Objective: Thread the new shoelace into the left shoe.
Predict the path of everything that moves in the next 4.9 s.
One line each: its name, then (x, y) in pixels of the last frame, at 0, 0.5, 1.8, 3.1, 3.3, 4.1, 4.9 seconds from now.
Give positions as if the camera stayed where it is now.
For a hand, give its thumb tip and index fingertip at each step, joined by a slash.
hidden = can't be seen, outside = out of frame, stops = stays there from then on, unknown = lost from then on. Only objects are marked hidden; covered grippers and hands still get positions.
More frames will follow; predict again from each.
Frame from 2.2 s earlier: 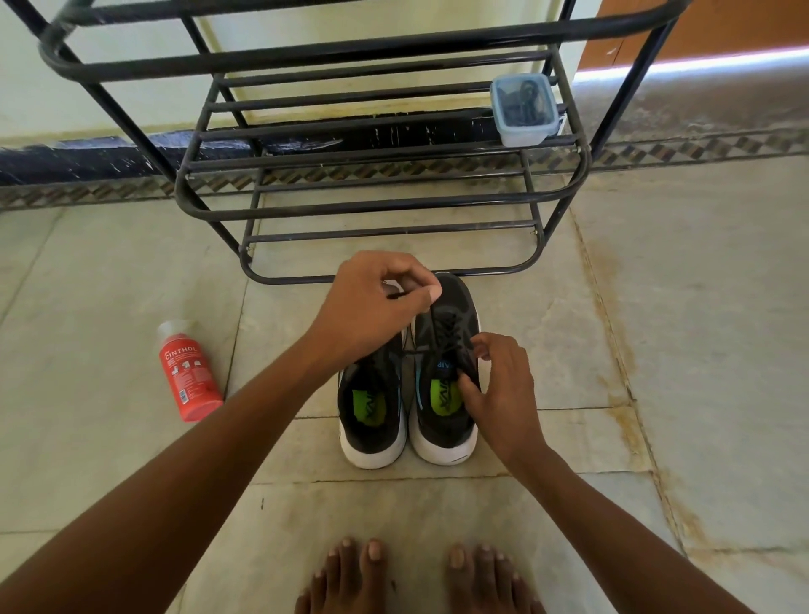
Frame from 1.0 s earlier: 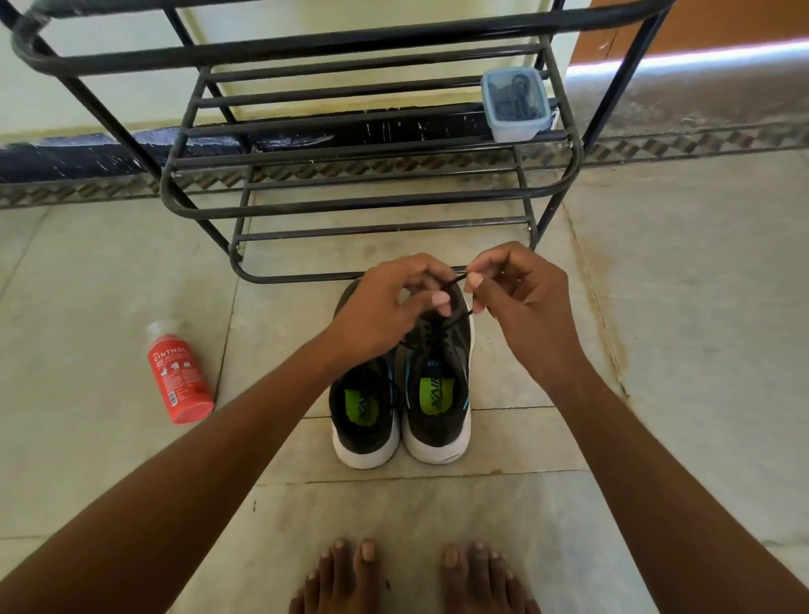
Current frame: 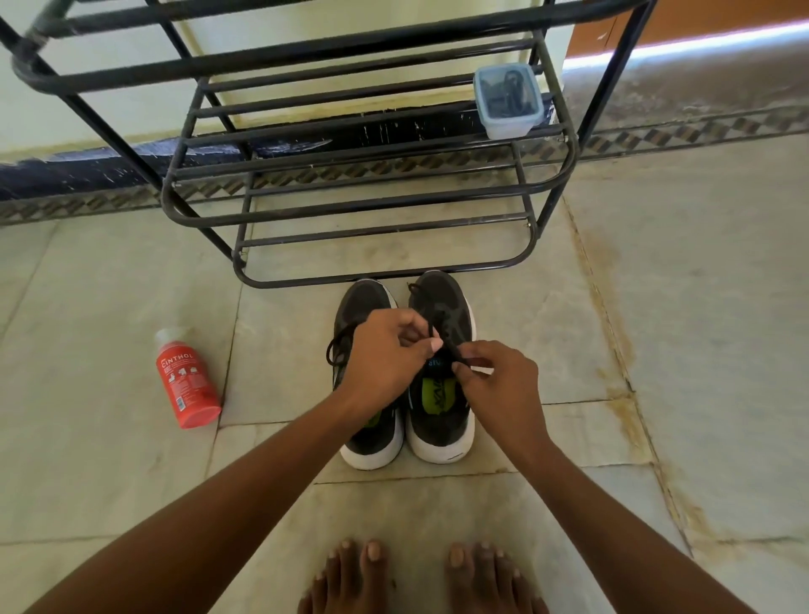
black shoelace: (444, 343) (450, 340) (452, 343) (437, 341) (435, 339) (439, 331) (432, 315)
left hand: (438, 342)/(435, 338) (447, 340)/(441, 341) (455, 352)/(435, 331) (423, 303)/(429, 303) (393, 280)/(421, 275) (422, 257)/(433, 250) (412, 196)/(423, 191)
right hand: (460, 364)/(460, 349) (466, 360)/(463, 346) (478, 337)/(467, 341) (472, 279)/(482, 305) (471, 282)/(474, 294) (490, 283)/(500, 275) (460, 178)/(453, 158)

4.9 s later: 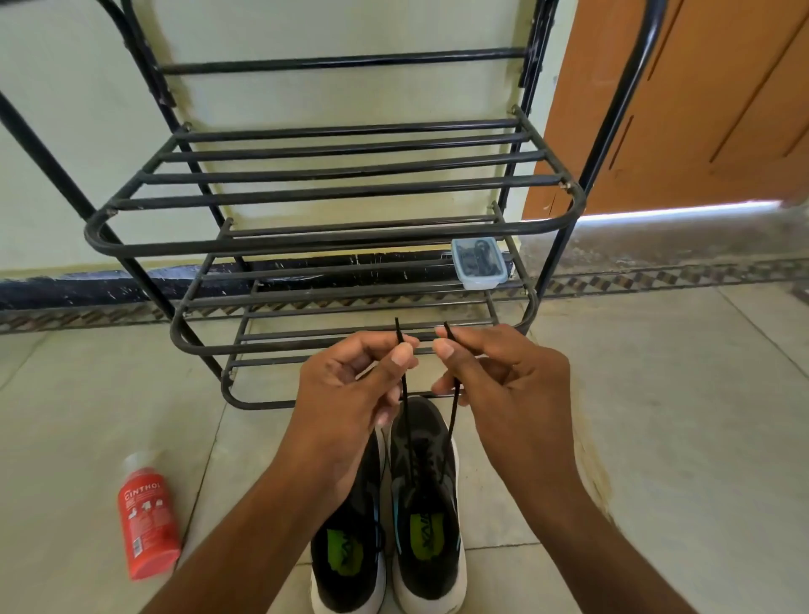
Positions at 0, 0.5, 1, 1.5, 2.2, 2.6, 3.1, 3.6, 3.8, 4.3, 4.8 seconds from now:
black shoelace: (425, 460) (417, 455) (421, 456) (421, 457) (424, 469) (434, 470) (414, 473) (400, 463) (415, 468) (444, 472) (440, 459)
left hand: (408, 354)/(416, 347) (403, 350)/(409, 345) (405, 353)/(416, 346) (403, 357)/(414, 349) (387, 444)/(392, 447) (421, 441)/(423, 449) (397, 450)/(402, 443) (382, 420)/(377, 431) (397, 413)/(395, 430) (438, 426)/(439, 439) (431, 457)/(422, 437)
right hand: (447, 341)/(441, 327) (428, 334)/(442, 310) (438, 335)/(453, 313) (436, 337)/(452, 314) (450, 451)/(445, 438) (453, 471)/(447, 462) (439, 458)/(431, 473) (397, 498)/(413, 507) (424, 484)/(429, 491) (483, 415)/(478, 453) (469, 440)/(460, 443)

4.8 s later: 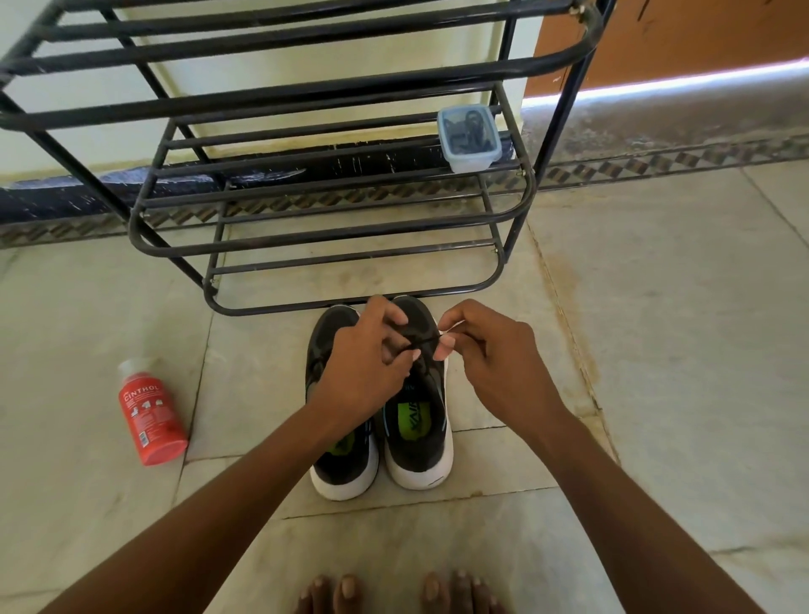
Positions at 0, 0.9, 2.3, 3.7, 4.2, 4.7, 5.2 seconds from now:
black shoelace: (423, 351) (408, 363) (412, 373) (418, 358) (416, 359) (410, 365) (414, 352)
left hand: (416, 350)/(406, 330) (382, 339)/(385, 348) (364, 373)/(354, 376) (414, 364)/(406, 343) (405, 351)/(405, 346) (368, 341)/(378, 343) (409, 329)/(413, 343)
right hand: (453, 331)/(444, 334) (447, 359)/(460, 372) (512, 364)/(517, 383) (429, 356)/(426, 351) (428, 344)/(419, 349) (454, 357)/(439, 349) (434, 335)/(424, 335)

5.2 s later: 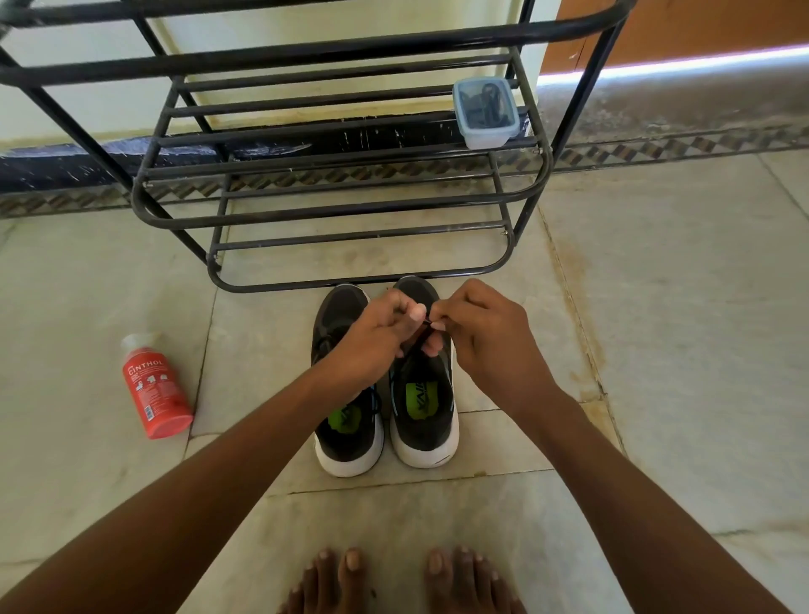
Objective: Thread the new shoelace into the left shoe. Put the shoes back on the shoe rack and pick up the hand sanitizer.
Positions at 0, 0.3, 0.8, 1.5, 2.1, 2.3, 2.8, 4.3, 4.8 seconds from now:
black sneaker with white sole: (421, 373) (421, 373) (421, 373) (421, 373) (421, 373) (421, 373) (421, 373) (404, 400) outside
black sneaker with white sole: (346, 382) (346, 382) (346, 382) (346, 382) (346, 382) (346, 382) (346, 382) (294, 368) (262, 88)
black shoelace: (425, 332) (433, 331) (431, 330) (417, 350) (420, 357) (420, 357) (420, 357) (333, 301) hidden
left hand: (419, 309)/(423, 323) (432, 340)/(426, 339) (417, 329)/(416, 318) (356, 352)/(369, 339) (354, 373)/(358, 348) (352, 373)/(358, 349) (353, 369)/(362, 349) (247, 515)/(264, 461) (79, 104)/outside
right hand: (447, 314)/(435, 314) (445, 319)/(430, 310) (434, 330)/(432, 317) (476, 344)/(478, 330) (491, 370)/(497, 358) (492, 368)/(497, 357) (491, 366)/(495, 358) (400, 483)/(388, 429) (407, 2)/outside

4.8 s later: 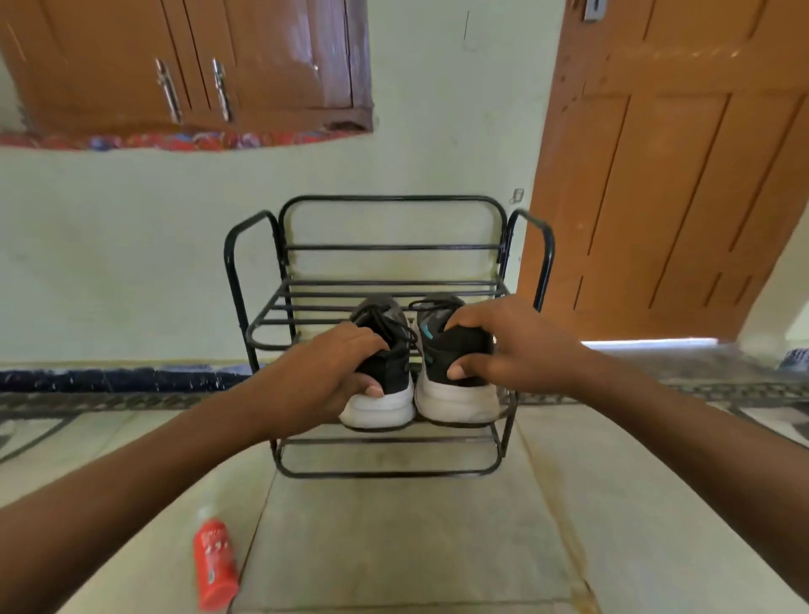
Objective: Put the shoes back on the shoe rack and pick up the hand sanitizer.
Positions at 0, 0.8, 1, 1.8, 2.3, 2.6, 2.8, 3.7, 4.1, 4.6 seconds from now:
black sneaker with white sole: (453, 361) (438, 302) stops
black sneaker with white sole: (379, 363) (385, 305) (386, 304) (387, 293) stops
black shoelace: (430, 306) (420, 266) (419, 265) (396, 276) hidden hidden hidden hidden hidden hidden
red hand sanitizer pump bottle: (215, 561) (215, 561) (215, 561) (215, 561) (216, 555) (216, 532) (195, 492) outside outside (322, 58)
left hand: (376, 382)/(387, 361) (384, 306)/(393, 287) (387, 301)/(387, 274) (232, 443)/(229, 437) (233, 558)/(202, 562) (229, 534)/(212, 527) (207, 490)/(192, 477) outside outside (312, 81)/(323, 70)
right hand: (449, 372)/(447, 355) (434, 301)/(429, 284) (431, 298)/(428, 269) (289, 420)/(284, 409) (258, 519)/(244, 513) (222, 505)/(222, 503) (198, 466)/(202, 461) outside outside (310, 38)/(326, 42)

